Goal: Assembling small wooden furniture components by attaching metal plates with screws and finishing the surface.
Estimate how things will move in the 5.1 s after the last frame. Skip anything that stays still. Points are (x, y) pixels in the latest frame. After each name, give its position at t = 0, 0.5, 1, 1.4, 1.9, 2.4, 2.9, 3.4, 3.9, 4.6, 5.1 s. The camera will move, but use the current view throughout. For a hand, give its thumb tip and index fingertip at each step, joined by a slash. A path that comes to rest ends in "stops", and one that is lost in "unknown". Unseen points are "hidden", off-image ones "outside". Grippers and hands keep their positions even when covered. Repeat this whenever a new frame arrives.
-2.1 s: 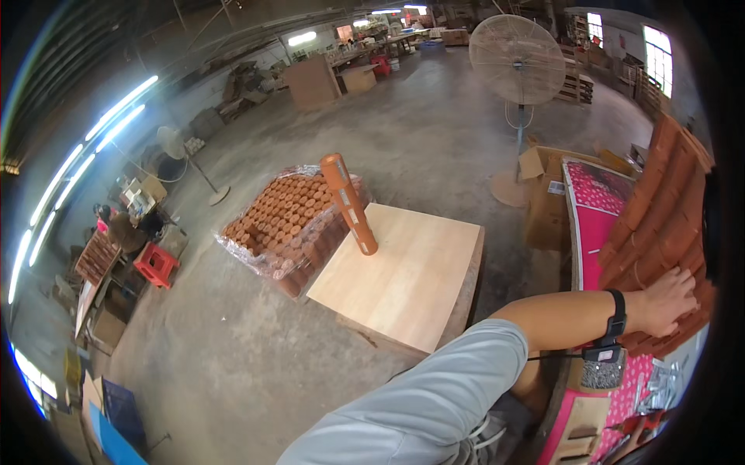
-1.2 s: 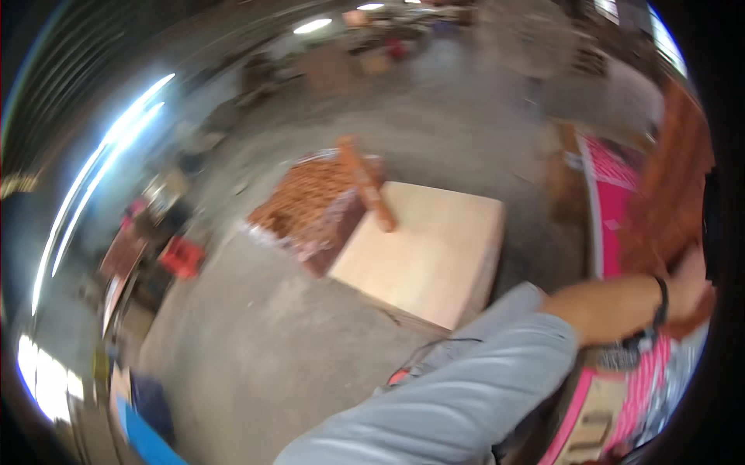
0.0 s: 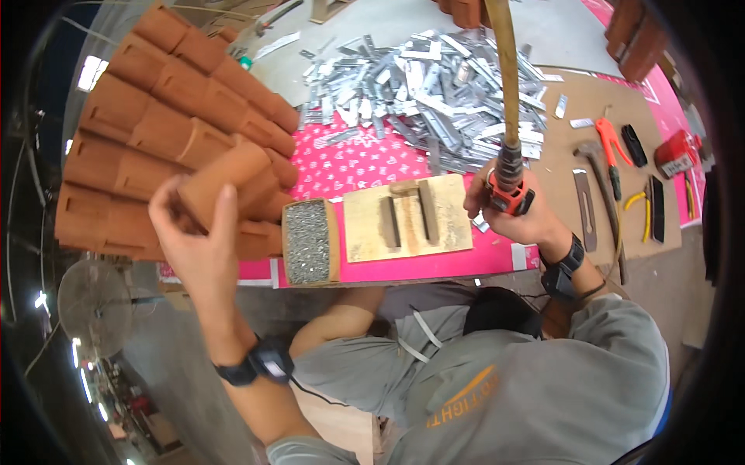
orange pneumatic screwdriver: (508, 192) (525, 188) (534, 180) (538, 169) (542, 166) (540, 160) (537, 153) (536, 156) (537, 161) (545, 147) hidden
brown grooved wooden cylinder: (226, 186) (401, 201) (411, 213) (405, 214) (407, 215) stops
silver metal plate: hidden hidden hidden hidden hidden hidden (387, 182) (401, 174) (408, 188) (429, 195) (431, 192)
left hand: (230, 187)/(190, 174) (427, 235)/(418, 221) (420, 250)/(389, 180) (425, 255)/(374, 189) (438, 147)/(434, 149) (427, 126)/(419, 115) (393, 166)/(381, 154) (404, 160)/(395, 148) (409, 176)/(401, 166) (429, 175)/(423, 160) (433, 174)/(418, 154)
right hand: (492, 215)/(479, 198) (503, 204)/(495, 186) (513, 196)/(502, 175) (518, 184)/(511, 165) (523, 181)/(523, 165) (510, 155)/(510, 126) (516, 169)/(508, 147) (518, 175)/(506, 152) (518, 180)/(505, 155) (526, 167)/(526, 157) unknown

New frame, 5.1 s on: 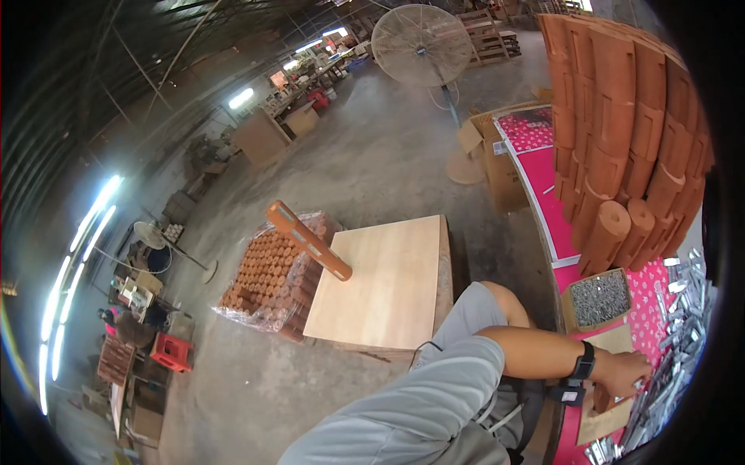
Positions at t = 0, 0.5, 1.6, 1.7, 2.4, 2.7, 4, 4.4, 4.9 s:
silver metal plate: (625, 404) (624, 405) (632, 383) stops
small silver screw: hidden hidden hidden hidden hidden (606, 287) (585, 405) (589, 409) (590, 410)
left hand: (624, 399)/(639, 382) (587, 416)/(632, 395) (607, 349)/(633, 320) (600, 314)/(614, 297) (599, 301)/(600, 294) (612, 315)/(610, 305) (581, 406)/(586, 401) (583, 411)/(588, 406) (584, 412)/(590, 407)

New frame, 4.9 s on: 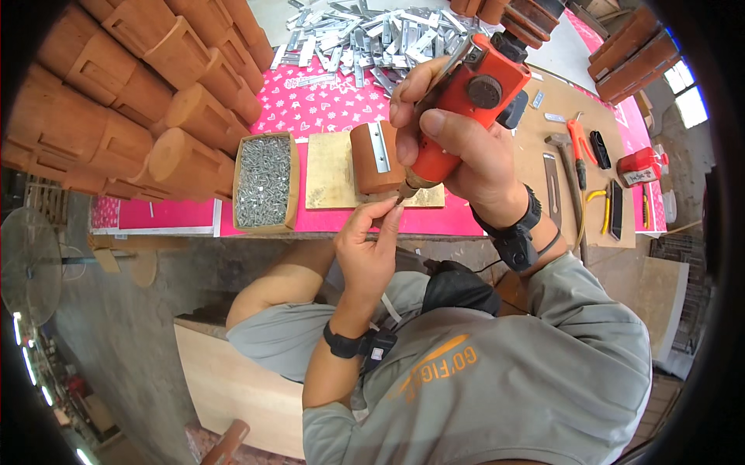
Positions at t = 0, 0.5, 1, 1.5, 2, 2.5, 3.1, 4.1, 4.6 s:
orange pneumatic screwdriver: (475, 99) (452, 83) (429, 72) (423, 84) (420, 86) (413, 99) (458, 71) (464, 74) (472, 60)
small silver screw: (397, 201) (391, 168) (385, 159) (373, 151) (370, 157) hidden hidden hidden hidden
small silver screw: hidden hidden hidden hidden hidden hidden hidden (242, 179) (373, 165)
left hand: (397, 210)/(392, 201) (391, 178)/(383, 168) (386, 164)/(380, 157) (410, 188)/(365, 142) (411, 188)/(367, 142) (404, 183)/(364, 142) (277, 188)/(270, 182) (245, 178)/(243, 179) (346, 163)/(347, 157)
right hand: (425, 119)/(404, 96) (400, 103)/(383, 79) (386, 91)/(370, 68) (381, 107)/(364, 84) (379, 112)/(364, 93) (366, 128)/(362, 104) (422, 86)/(411, 68) (444, 98)/(436, 75) (437, 83)/(425, 62)

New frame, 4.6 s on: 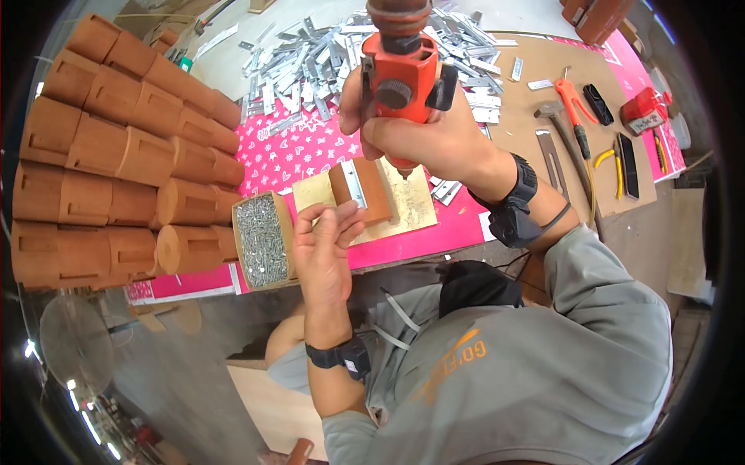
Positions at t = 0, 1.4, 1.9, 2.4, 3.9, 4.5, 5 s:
orange pneumatic screwdriver: (400, 87) (364, 92) (340, 82) (332, 105) (415, 129) (399, 136) (402, 140)
brown grooved wooden cylinder: (362, 192) (362, 192) (370, 197) (370, 202) (369, 189) (348, 196) (348, 185)
silver metal plate: (353, 185) (353, 185) (353, 185) (353, 185) (358, 189) (328, 196) hidden
small silver screw: (353, 207) (366, 200) hidden hidden hidden hidden hidden
left hand: (325, 214)/(326, 206) (368, 206)/(361, 200) (356, 177)/(347, 170) (363, 184)/(356, 177) (381, 222)/(346, 151) (367, 229)/(315, 159) (360, 225)/(315, 159)
right hand: (369, 132)/(348, 113) (324, 149)/(294, 124) (309, 133)/(290, 109) (309, 143)/(295, 120) (392, 158)/(382, 136) (381, 161)/(372, 137) (383, 163)/(374, 142)

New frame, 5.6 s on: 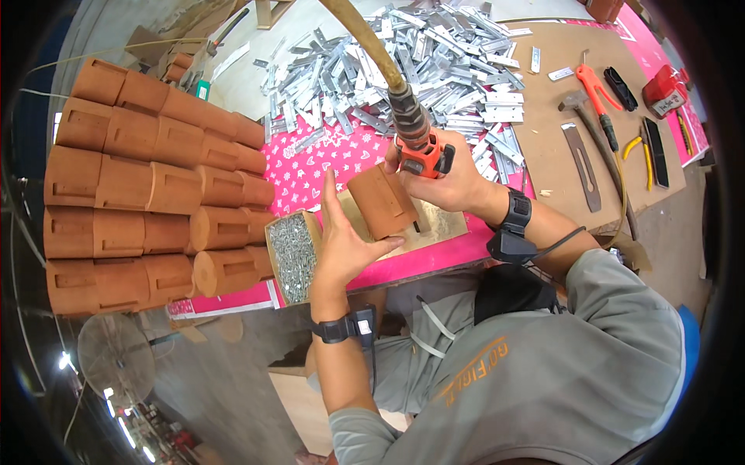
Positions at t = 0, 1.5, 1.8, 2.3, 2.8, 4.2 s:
orange pneumatic screwdriver: (423, 155) (432, 148) (480, 116) (524, 114) (526, 116) (510, 118)
left hand: (398, 239)/(337, 173) (397, 247)/(352, 177) (396, 247)/(355, 182) (462, 201)/(454, 182) (473, 176)/(463, 160) (380, 221)/(362, 202)
right hand: (404, 179)/(394, 160) (415, 171)/(404, 152) (452, 147)/(439, 114) (493, 139)/(482, 102) (502, 139)/(491, 109) (483, 139)/(474, 122)

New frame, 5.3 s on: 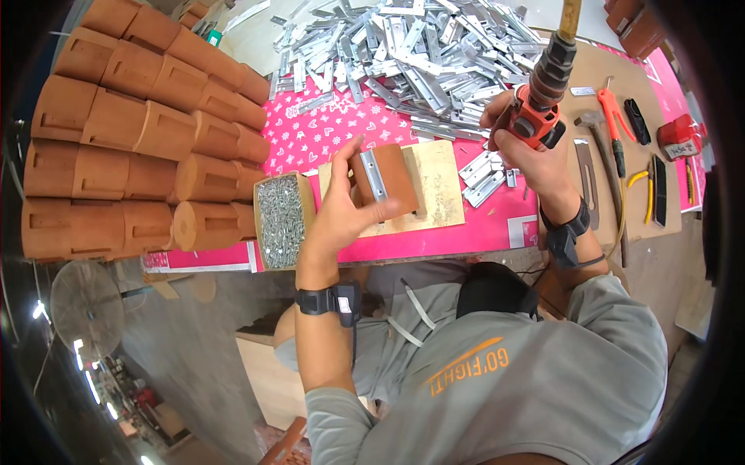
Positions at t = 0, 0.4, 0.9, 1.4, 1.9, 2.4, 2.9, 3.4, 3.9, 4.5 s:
orange pneumatic screwdriver: (532, 119) (532, 118) (518, 125) (513, 134) (508, 133) (497, 135) (491, 135) (402, 115) (408, 153) (399, 130)
brown grooved wooden cylinder: (384, 181) (384, 183) (370, 198) stops
small silver screw: hidden hidden hidden hidden hidden (274, 206) (299, 218) (396, 227) (406, 228) (397, 189)
left hand: (391, 187)/(368, 147) (399, 217)/(371, 144) (384, 199)/(333, 146) (303, 208)/(299, 202) (285, 210)/(282, 209) (279, 208)/(276, 205) (288, 224)/(294, 214) (396, 235)/(395, 223) (407, 235)/(404, 223) (401, 197)/(390, 189)
right hand: (500, 135)/(491, 111) (496, 136)/(487, 115) (487, 140)/(478, 121) (479, 150)/(469, 129) (471, 153)/(458, 139) (462, 165)/(450, 137) (453, 164)/(440, 134) (353, 175)/(320, 138) (361, 210)/(330, 173) (353, 172)/(326, 143)

